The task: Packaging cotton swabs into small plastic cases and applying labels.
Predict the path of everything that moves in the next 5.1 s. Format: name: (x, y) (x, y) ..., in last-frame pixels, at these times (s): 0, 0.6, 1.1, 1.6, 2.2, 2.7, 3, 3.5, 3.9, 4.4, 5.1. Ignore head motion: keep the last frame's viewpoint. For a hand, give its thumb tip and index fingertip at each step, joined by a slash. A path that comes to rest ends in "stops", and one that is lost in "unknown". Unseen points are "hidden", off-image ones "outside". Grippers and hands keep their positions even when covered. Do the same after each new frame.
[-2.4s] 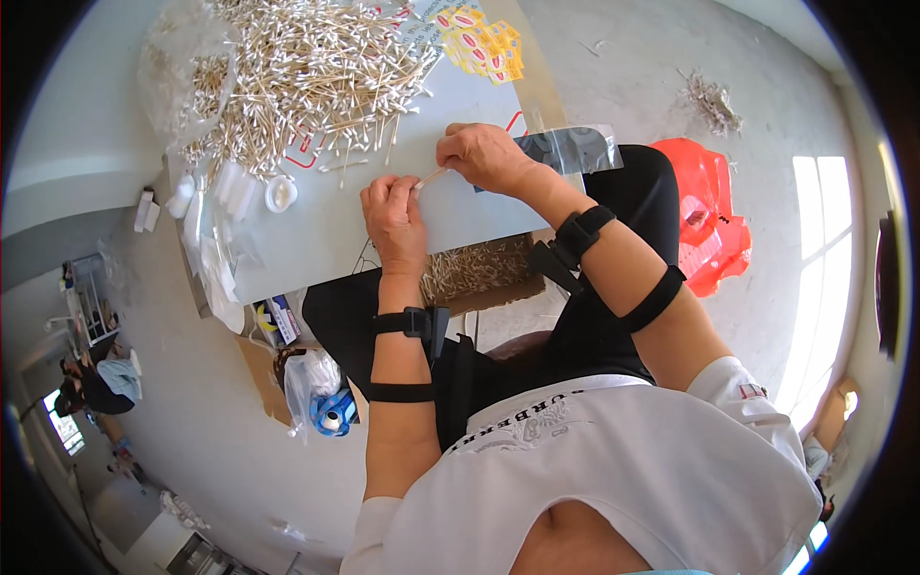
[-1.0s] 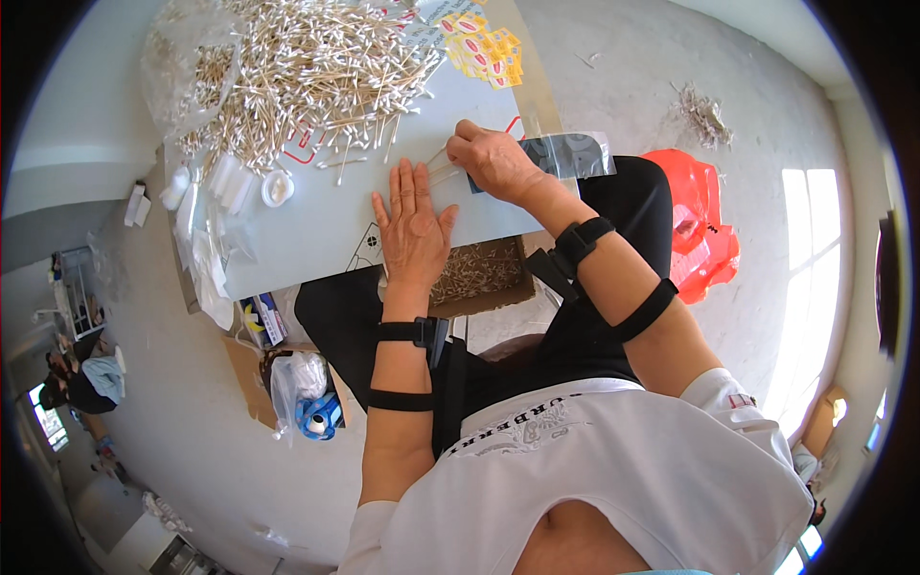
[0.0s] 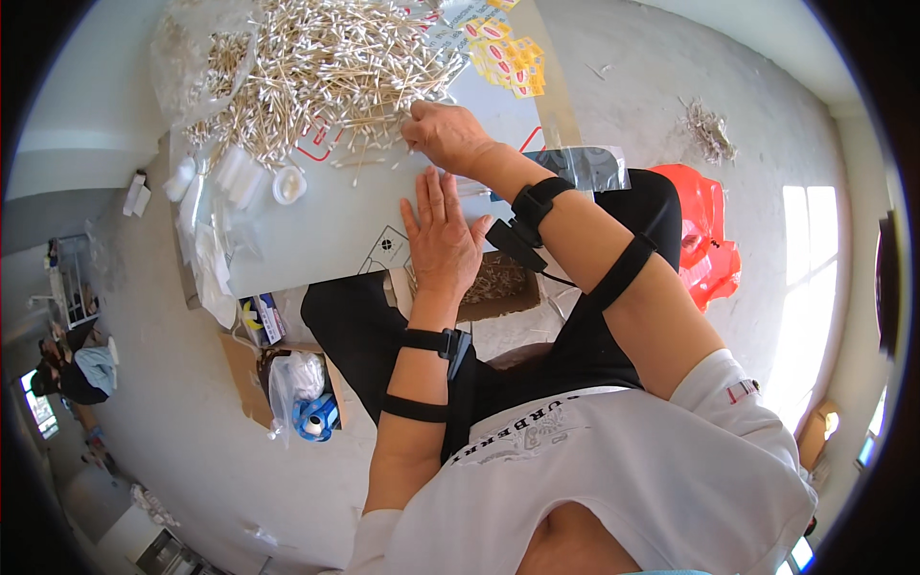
right hand: (417, 142)/(419, 138) (466, 175)/(472, 168) (465, 149)/(471, 145) (469, 151)/(472, 145) (516, 202)/(522, 193) (486, 198)/(484, 169) (484, 191)/(482, 170) (426, 133)/(431, 118) (448, 132)/(452, 132) (468, 132)/(471, 129) (474, 138)/(479, 132)

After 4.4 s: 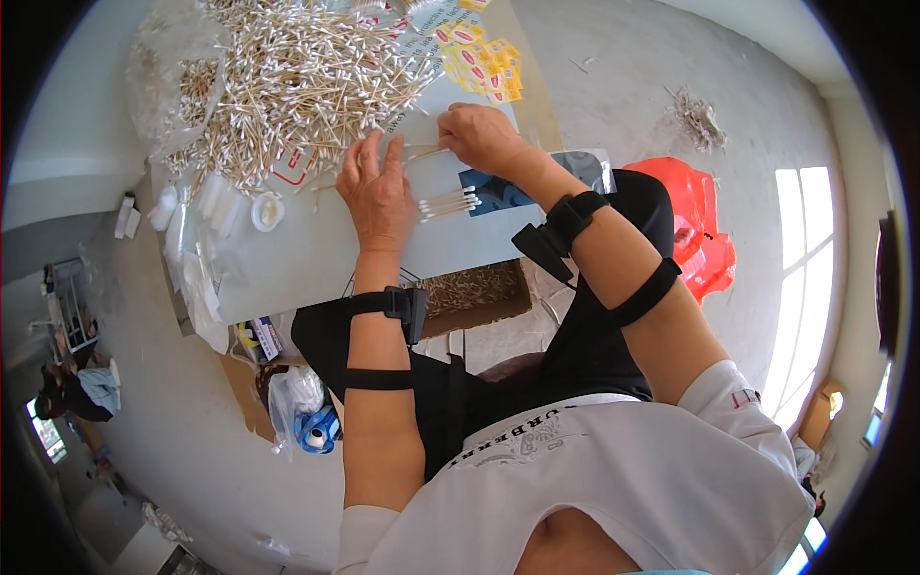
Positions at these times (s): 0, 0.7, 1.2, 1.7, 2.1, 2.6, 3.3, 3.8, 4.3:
left hand: (399, 174)/(399, 139) (414, 176)/(409, 149) (450, 191)/(427, 147) (449, 192)/(421, 152) (427, 192)/(409, 159) (454, 207)/(432, 165) (414, 172)/(393, 146) (444, 191)/(428, 152) (440, 195)/(425, 162)
right hand: (444, 143)/(448, 140) (450, 151)/(455, 144) (426, 113)/(434, 110) (465, 144)/(468, 144) (450, 157)/(454, 150) (435, 128)/(432, 114) (440, 137)/(444, 134) (431, 144)/(442, 141) (445, 112)/(446, 108)

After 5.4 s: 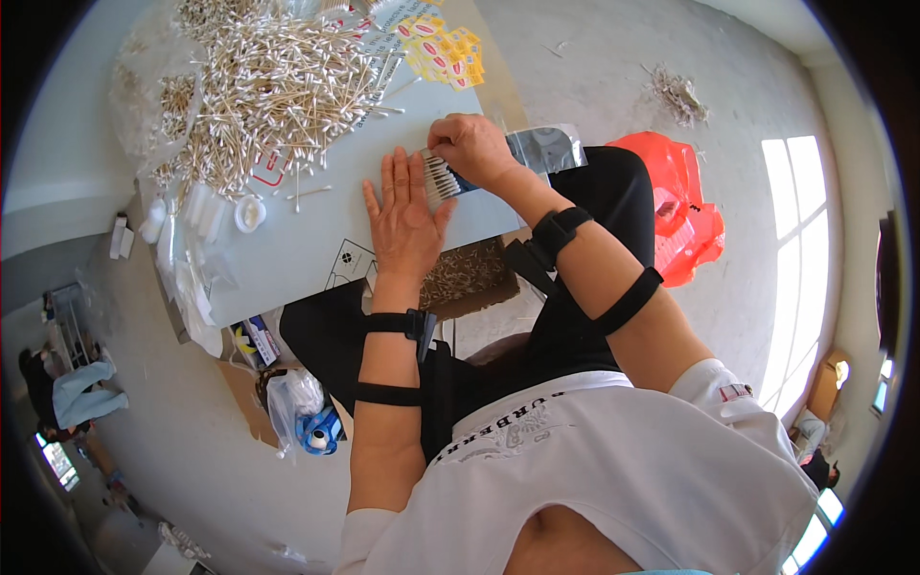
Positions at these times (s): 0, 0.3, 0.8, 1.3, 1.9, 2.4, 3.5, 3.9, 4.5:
bunch of wooden cotton swabs: (434, 177) (431, 178) (420, 185) (420, 182) (428, 177) (433, 185) (468, 160) stops
right hand: (436, 149)/(434, 143) (443, 149)/(439, 142) (443, 168)/(429, 140) (448, 161)/(433, 131) (446, 172)/(434, 139) (448, 201)/(430, 170) (494, 170)/(495, 166) (492, 175)/(485, 156) (488, 163)/(477, 140)

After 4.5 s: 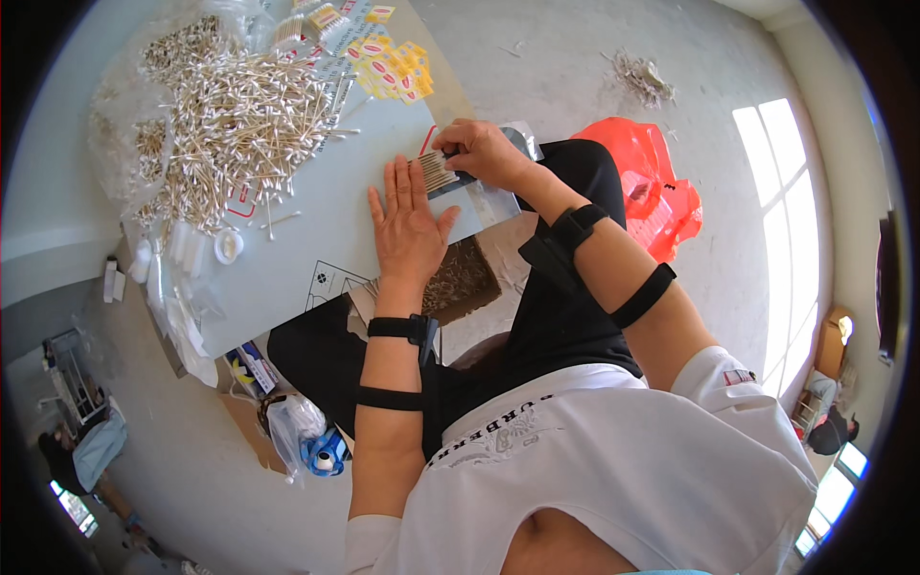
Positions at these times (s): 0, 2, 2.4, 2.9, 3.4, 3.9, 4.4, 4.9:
bunch of wooden cotton swabs: (431, 171) (418, 156) (418, 157) (418, 157) (418, 157) (432, 165) (428, 176) (428, 175)
single wooden cotton swab: (280, 220) (280, 220) (280, 220) (280, 220) (324, 181) (355, 152) stops
left hand: (453, 207)/(413, 163) (398, 198)/(397, 180) (389, 201)/(386, 196) (389, 256)/(383, 252) (330, 183)/(325, 181) (424, 147)/(422, 146) (401, 161)/(384, 136) (436, 220)/(407, 167)
right hand: (450, 169)/(437, 148) (450, 170)/(455, 165) (477, 189)/(474, 175) (448, 201)/(444, 185) (439, 197)/(443, 189) (437, 200)/(442, 188) (440, 149)/(432, 125) (457, 190)/(456, 183)

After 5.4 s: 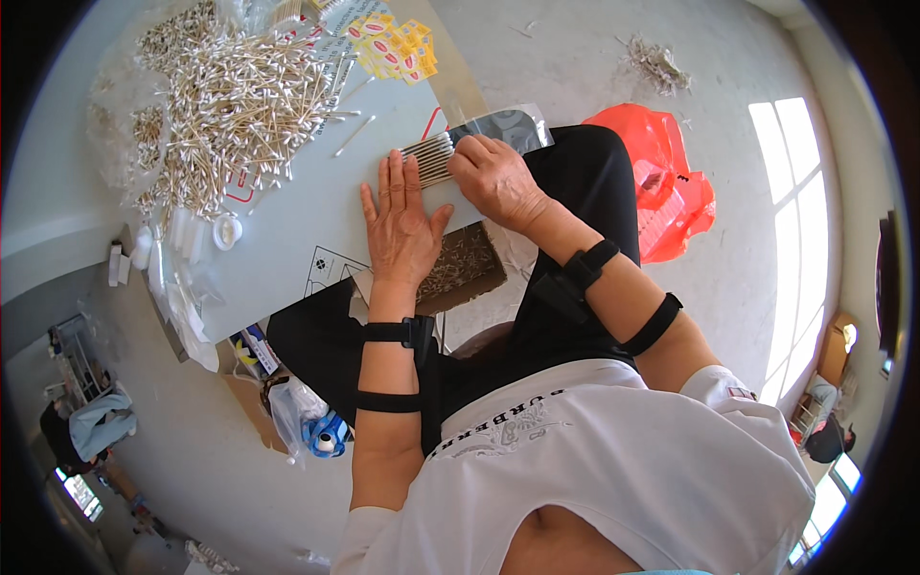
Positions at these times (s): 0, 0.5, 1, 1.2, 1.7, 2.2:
right hand: (462, 180)/(464, 175) (465, 180)/(467, 172) (447, 184)/(430, 140) (446, 183)/(432, 145) (458, 186)/(439, 152) (451, 153)/(452, 145)

